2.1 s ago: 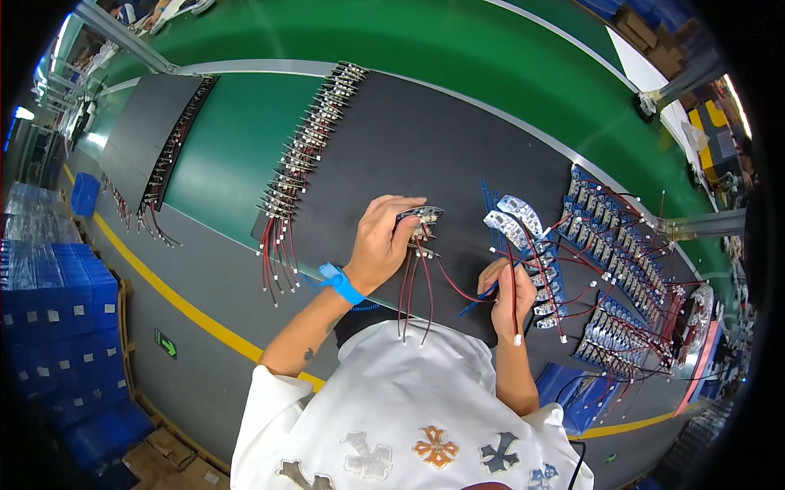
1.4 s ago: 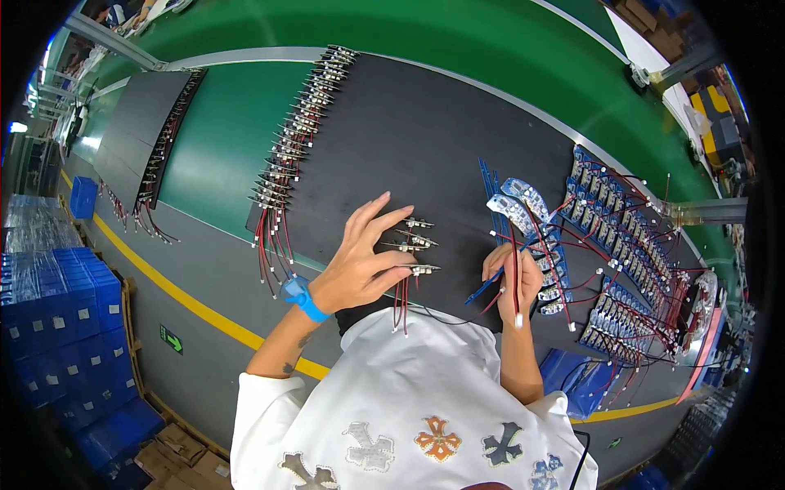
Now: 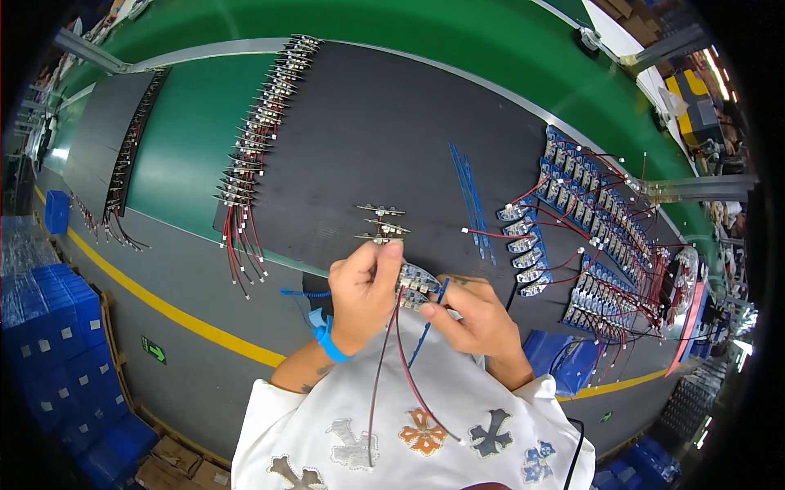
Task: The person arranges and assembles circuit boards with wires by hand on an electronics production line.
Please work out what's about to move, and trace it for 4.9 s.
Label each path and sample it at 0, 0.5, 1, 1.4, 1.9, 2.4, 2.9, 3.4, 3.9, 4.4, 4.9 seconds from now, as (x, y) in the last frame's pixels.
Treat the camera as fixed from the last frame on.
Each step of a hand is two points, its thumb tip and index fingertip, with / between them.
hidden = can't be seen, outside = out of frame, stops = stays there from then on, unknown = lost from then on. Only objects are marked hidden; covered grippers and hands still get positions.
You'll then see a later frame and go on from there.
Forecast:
cluster of small circuit boards with red wires: (383, 223) (383, 223) (383, 223) (383, 223) (383, 223) (383, 223) (383, 223) (383, 223) (382, 238) (364, 231) (370, 229)
pair of blue circuit boards with red wires: (417, 284) (374, 294) (309, 285) (319, 289) (312, 272) (357, 260) (408, 255) (400, 273) (381, 257) hidden hidden
left hand: (396, 240)/(392, 267) (342, 240)/(362, 275) (262, 251)/(293, 270) (276, 250)/(304, 275) (271, 238)/(294, 259) (331, 237)/(328, 250) (404, 277)/(385, 255) (371, 274)/(372, 262) (349, 269)/(329, 271) (355, 263)/(347, 257) (387, 263)/(343, 196)
right hand: (423, 307)/(441, 309) (411, 292)/(430, 301) (378, 298)/(389, 279) (418, 314)/(407, 299) (420, 259)/(401, 242) (398, 250)/(393, 233) (444, 248)/(443, 235) (428, 288)/(426, 275) (400, 265)/(411, 261) (398, 217)/(395, 201) (399, 232)/(399, 212)

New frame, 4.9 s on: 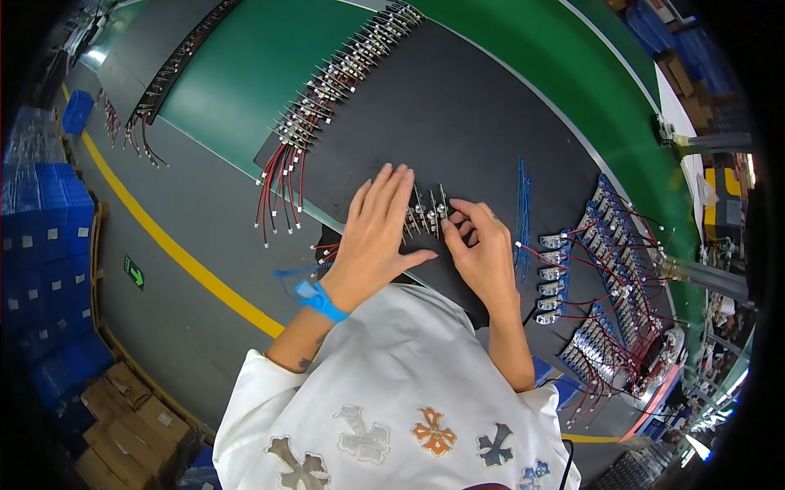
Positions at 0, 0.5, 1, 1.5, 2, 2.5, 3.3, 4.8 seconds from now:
left hand: (426, 252)/(410, 172) (430, 243)/(430, 189) (418, 269)/(403, 177) (403, 262)/(376, 190) (396, 270)/(386, 193) (395, 254)/(392, 197) (399, 250)/(394, 195) (384, 234)/(386, 228)
right hand: (447, 225)/(453, 206) (451, 231)/(453, 207) (449, 233)/(449, 206) (448, 232)/(454, 212) (400, 273)/(398, 259) (400, 249)/(409, 258) (407, 239)/(416, 217) (448, 231)/(452, 210)

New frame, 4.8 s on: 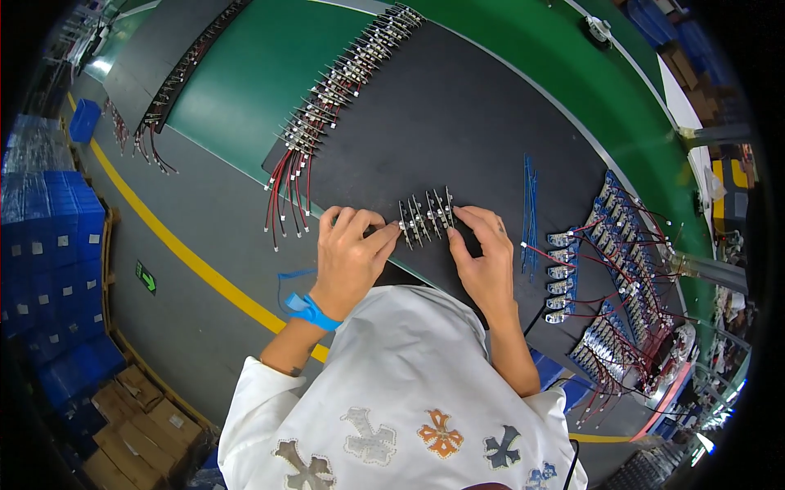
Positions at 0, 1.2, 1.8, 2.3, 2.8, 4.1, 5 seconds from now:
cluster of small circuit boards with red wires: (426, 218) (434, 148) (432, 142) (434, 141) (437, 136) (437, 46) (434, 39)
left hand: (391, 235)/(393, 229) (416, 174)/(408, 177) (412, 166)/(405, 169) (413, 165)/(407, 168) (417, 159)/(409, 160) (421, 63)/(415, 64) (440, 57)/(414, 32)
right hand: (455, 231)/(458, 210) (381, 312)/(375, 292) (423, 255)/(428, 231) (374, 247)/(380, 233) (393, 271)/(404, 229) (420, 241)/(419, 233) (418, 240)/(414, 231)

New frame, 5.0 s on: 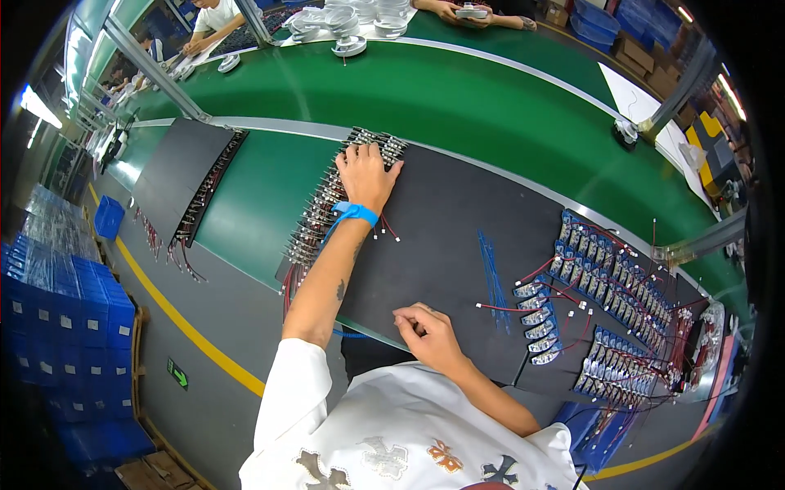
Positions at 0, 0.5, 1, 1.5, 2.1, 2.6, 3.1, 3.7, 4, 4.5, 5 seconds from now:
blue circuit board panel with red wires: (537, 321) (537, 321) (537, 321) (549, 330) (489, 334) (461, 330) (447, 309) (451, 323) (452, 327) stops
thin blue panel edge strip: hidden hidden (551, 312) (561, 325) (496, 316) (461, 314) (464, 306) (471, 326) (471, 329) (481, 339) (476, 337)
left hand: (399, 163)/(374, 147) (410, 215)/(393, 187) (411, 353)/(408, 355) (490, 365)/(508, 355) (491, 347)/(493, 312) (450, 376)/(453, 311) (421, 306)/(433, 301) (439, 310)/(441, 301) (435, 309)/(444, 317) (445, 310)/(463, 323) (439, 309)/(451, 321)
right hand: (401, 320)/(397, 314) (401, 322)/(398, 316) (537, 359)/(557, 358) (570, 358)/(611, 347) (531, 362)/(529, 345) (522, 326)/(510, 319) (464, 359)/(462, 353) (440, 376)/(456, 383) (440, 376)/(450, 381) (451, 375)/(453, 382) (448, 375)/(453, 382)

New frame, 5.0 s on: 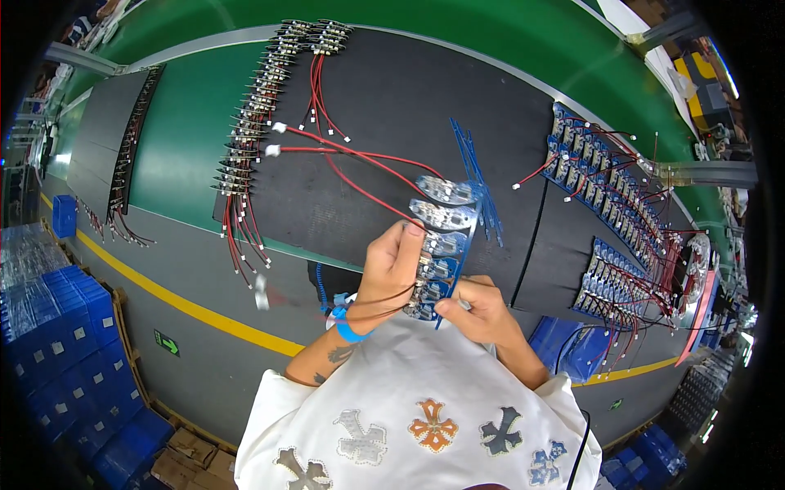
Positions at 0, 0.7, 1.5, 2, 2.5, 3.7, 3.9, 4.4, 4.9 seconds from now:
blue circuit board panel with red wires: (442, 249) (446, 254) (448, 264) (441, 262) (437, 270) (442, 303) (442, 303) (438, 300) (436, 298)
thin blue panel edge strip: (465, 255) (468, 259) (471, 277) (467, 282) (468, 292) (467, 331) (470, 332) (462, 332) (461, 329)
left hand: (415, 223)/(431, 235) (419, 235)/(433, 242) (430, 245)/(446, 256) (422, 229)/(441, 243) (423, 242)/(436, 247) (431, 267)/(446, 275) (427, 264)/(444, 276) (430, 254)/(444, 269) (430, 263)/(445, 266)
right hand: (436, 306)/(443, 312) (438, 300)/(435, 300) (457, 289)/(453, 307) (452, 292)/(450, 308) (459, 279)/(463, 293) (472, 295)/(461, 310) (472, 292)/(462, 312) (476, 264)/(470, 285) (475, 266)/(473, 280)

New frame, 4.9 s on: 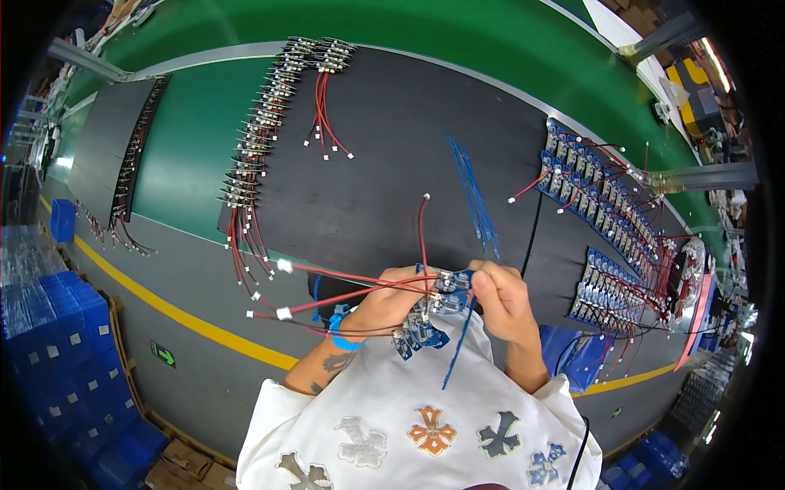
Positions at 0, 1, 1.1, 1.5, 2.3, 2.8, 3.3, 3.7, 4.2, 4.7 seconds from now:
blue circuit board panel with red wires: (435, 309) (428, 242) (432, 233) (448, 217) (441, 151) (417, 162) (413, 187) (414, 187) (416, 190) (402, 191)
thin blue panel edge strip: (461, 336) (499, 229) (499, 229) (499, 229) hidden hidden hidden hidden hidden hidden
left hand: (430, 274)/(444, 277) (389, 206)/(416, 222) (392, 206)/(423, 209) (422, 222)/(441, 218) (342, 297)/(358, 294) (325, 259)/(334, 252) (404, 236)/(394, 222) (404, 232)/(399, 221) (422, 247)/(415, 238) (397, 230)/(384, 219)
right hand: (473, 276)/(472, 290) (463, 279)/(473, 236) (426, 272)/(445, 221) (442, 215)/(446, 196) (431, 155)/(433, 142) (410, 170)/(419, 152) (434, 212)/(439, 181) (455, 221)/(454, 206) (447, 227)/(451, 210) (424, 181)/(423, 171)

